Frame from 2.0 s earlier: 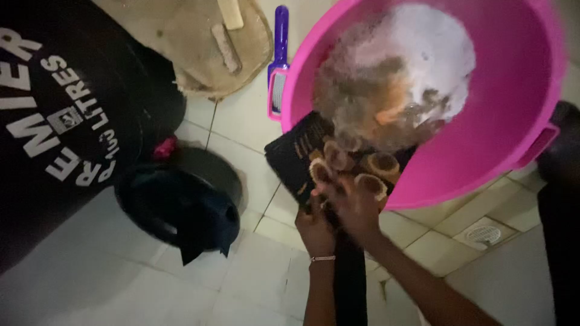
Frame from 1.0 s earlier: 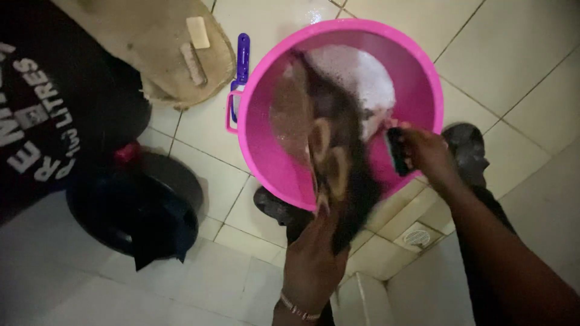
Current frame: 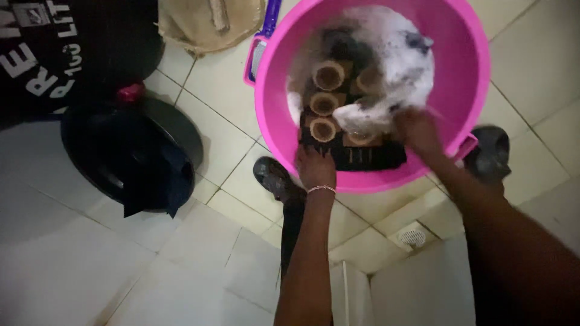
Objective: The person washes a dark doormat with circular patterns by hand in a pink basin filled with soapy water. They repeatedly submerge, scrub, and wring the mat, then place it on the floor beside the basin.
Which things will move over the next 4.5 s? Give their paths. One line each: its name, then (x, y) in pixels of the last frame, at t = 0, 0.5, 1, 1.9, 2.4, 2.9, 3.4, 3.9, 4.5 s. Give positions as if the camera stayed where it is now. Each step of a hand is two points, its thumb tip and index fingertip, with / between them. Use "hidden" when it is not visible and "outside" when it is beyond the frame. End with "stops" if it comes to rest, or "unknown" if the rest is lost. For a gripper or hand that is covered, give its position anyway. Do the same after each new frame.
dark doormat with circle pattern: (347, 113) (342, 109) (356, 181) (349, 179) (329, 155) (338, 155) (348, 165) (354, 142) (349, 166)
green scrubbing sponge: (399, 122) (385, 163) (363, 227) (319, 155) (328, 184) (320, 176) (330, 161) (324, 173) (317, 189)
left hand: (328, 153)/(309, 148) (329, 131)/(312, 129) (318, 195)/(331, 199) (329, 182)/(328, 175) (297, 177)/(276, 159) (305, 208)/(294, 191) (318, 201)/(325, 218) (314, 194)/(313, 173) (312, 198)/(303, 197)
right hand: (397, 124)/(399, 122) (358, 85)/(366, 81) (343, 217)/(359, 213) (307, 139)/(322, 140) (335, 198)/(336, 186) (321, 181)/(333, 182) (322, 148)/(339, 153) (348, 189)/(345, 172) (314, 172)/(330, 181)

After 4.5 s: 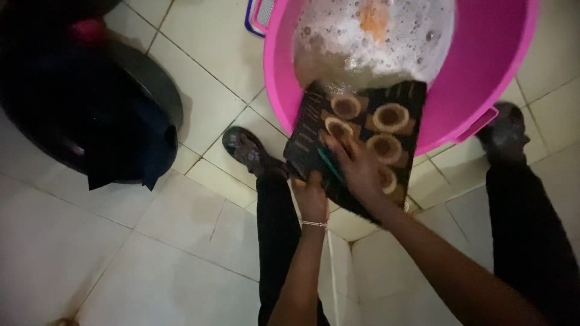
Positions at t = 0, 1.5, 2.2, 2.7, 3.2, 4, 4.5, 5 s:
dark doormat with circle pattern: (361, 140) (358, 136) (354, 129) (355, 138) (342, 126) (426, 140) (525, 147) (468, 98)
green scrubbing sponge: (330, 163) hidden (318, 128) (361, 163) hidden hidden hidden (417, 191)
left hand: (318, 172)/(309, 172) (311, 163)/(296, 191) (303, 156)/(306, 167) (299, 163)/(288, 153) (305, 156)/(294, 151) (350, 177)/(333, 164) (387, 176)/(390, 158) (390, 124)/(383, 113)
right hand: (330, 144)/(343, 155) (339, 69)/(348, 62) (305, 101)/(319, 90) (350, 160)/(362, 151) (352, 117)/(358, 105) (501, 193)/(494, 182) outside/(540, 207) (451, 191)/(439, 186)

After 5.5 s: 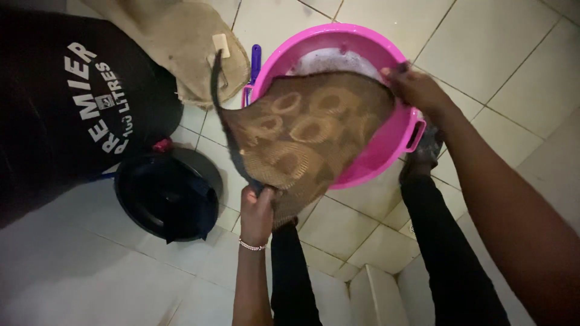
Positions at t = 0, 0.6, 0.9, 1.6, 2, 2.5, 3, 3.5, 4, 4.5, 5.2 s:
dark doormat with circle pattern: (304, 136) (355, 131) (343, 125) (323, 162) (319, 149) (288, 174) (297, 151) (300, 161) (296, 148) (305, 151) (298, 156)
green scrubbing sponge: (399, 72) (471, 95) (460, 139) (383, 161) (296, 154) (300, 206) (314, 200) (310, 201) (367, 96) (324, 178) (285, 173)
left hand: (271, 186)/(276, 187) (275, 173)/(276, 184) (278, 190)/(281, 183) (297, 198)/(293, 199) (340, 211)/(325, 199) (253, 166)/(260, 174) (292, 196)/(295, 181) (293, 189)/(300, 201) (271, 223)/(260, 203) (281, 199)/(282, 199) (280, 198)/(283, 190)
right hand: (386, 73)/(389, 87) (454, 108)/(456, 100) (443, 146)/(445, 159) (371, 170)/(373, 181) (299, 179)/(309, 162) (308, 236)/(309, 219) (313, 214)/(316, 199) (303, 221)/(311, 205) (367, 94)/(372, 96) (318, 184)/(334, 190) (281, 159)/(293, 161)

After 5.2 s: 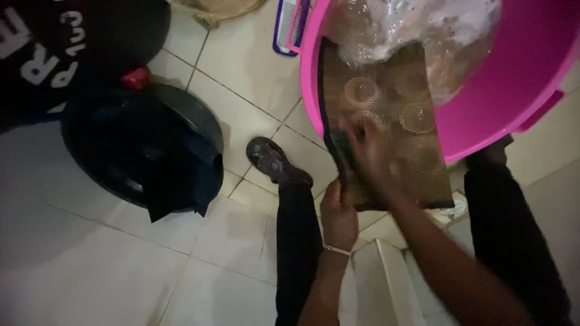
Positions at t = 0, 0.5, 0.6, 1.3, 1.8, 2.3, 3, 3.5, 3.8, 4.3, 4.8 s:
dark doormat with circle pattern: (385, 127) (393, 130) (396, 127) (420, 136) (435, 136) (379, 143) (382, 167) (387, 153) (387, 166) (381, 161) (391, 163)
green scrubbing sponge: (343, 145) (424, 174) (414, 102) (533, 202) outside (366, 220) (386, 76) (360, 168) (363, 105) (399, 74) (391, 141)
left hand: (348, 190)/(349, 175) (354, 189)/(354, 176) (354, 185)/(350, 171) (354, 179)/(339, 167) (435, 215)/(416, 174) (356, 187)/(351, 165) (347, 191)/(345, 169) (344, 178)/(335, 154) (347, 184)/(337, 159) (341, 184)/(335, 155) (343, 181)/(337, 158)
right hand: (344, 124)/(354, 127) (391, 166)/(401, 143) (383, 103)/(394, 100) (465, 195)/(492, 185) (453, 211)/(477, 197) (368, 163)/(377, 155) (360, 89)/(365, 89) (345, 172)/(348, 159) (348, 92)/(356, 95) (374, 75)/(370, 77) (360, 130)/(367, 134)

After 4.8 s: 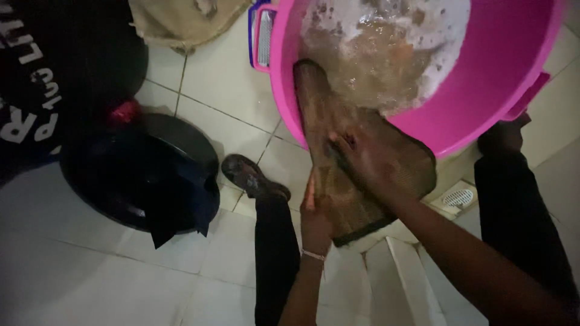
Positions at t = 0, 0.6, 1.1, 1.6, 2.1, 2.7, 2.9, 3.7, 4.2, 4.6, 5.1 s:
dark doormat with circle pattern: (358, 168) (360, 170) (349, 156) (381, 148) (387, 73) (387, 73) (387, 73) (387, 73) (387, 73) (371, 79) (381, 114)
green scrubbing sponge: (337, 149) (333, 70) (361, 51) (373, 111) (362, 84) stops
orange cloth: (399, 47) (399, 47) (399, 47) (399, 47) (399, 47) (378, 131) (385, 129) (371, 135) (195, 76) (200, 2) (200, 2)
left hand: (323, 189)/(315, 168) (349, 191)/(338, 156) (331, 180)/(310, 154) (346, 149)/(343, 148) (322, 86)/(307, 81) (359, 130)/(372, 126) (372, 148)/(379, 136) (367, 136)/(372, 135) (156, 79)/(181, 53) (341, 77)/(305, 90) (361, 100)/(326, 104)
right hand: (334, 137)/(344, 140) (328, 75)/(343, 74) (354, 52)/(358, 26) (373, 106)/(380, 106) (377, 74)/(389, 49) (370, 156)/(377, 156) (389, 131)/(397, 112) (373, 141)/(374, 148) (365, 102)/(375, 73) (400, 69)/(428, 45) (401, 109)/(398, 110)

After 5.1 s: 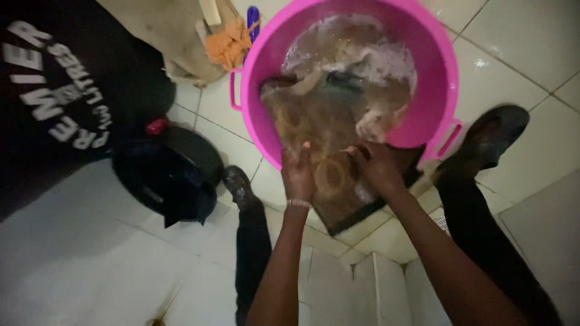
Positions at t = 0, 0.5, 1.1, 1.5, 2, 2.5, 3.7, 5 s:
dark doormat with circle pattern: (331, 154) (320, 149) (357, 149) (309, 189) (298, 224) (366, 223) (189, 286) (67, 300)
beige burlap mat: (186, 41) (186, 41) (186, 41) (186, 41) (186, 41) (186, 41) (186, 41) (138, 89)
left hand: (308, 144)/(289, 143) (268, 170)/(270, 158) (336, 141)/(325, 143) (276, 182)/(291, 182) (303, 230)/(313, 219) (387, 277)/(394, 273) outside/(154, 295) (237, 223)/(223, 215)
right hand: (349, 149)/(354, 147) (360, 128)/(366, 127) (337, 188)/(344, 182) (346, 191)/(348, 185) (346, 232)/(332, 230) (407, 181)/(383, 182) (214, 203)/(207, 208) (134, 135)/(137, 127)

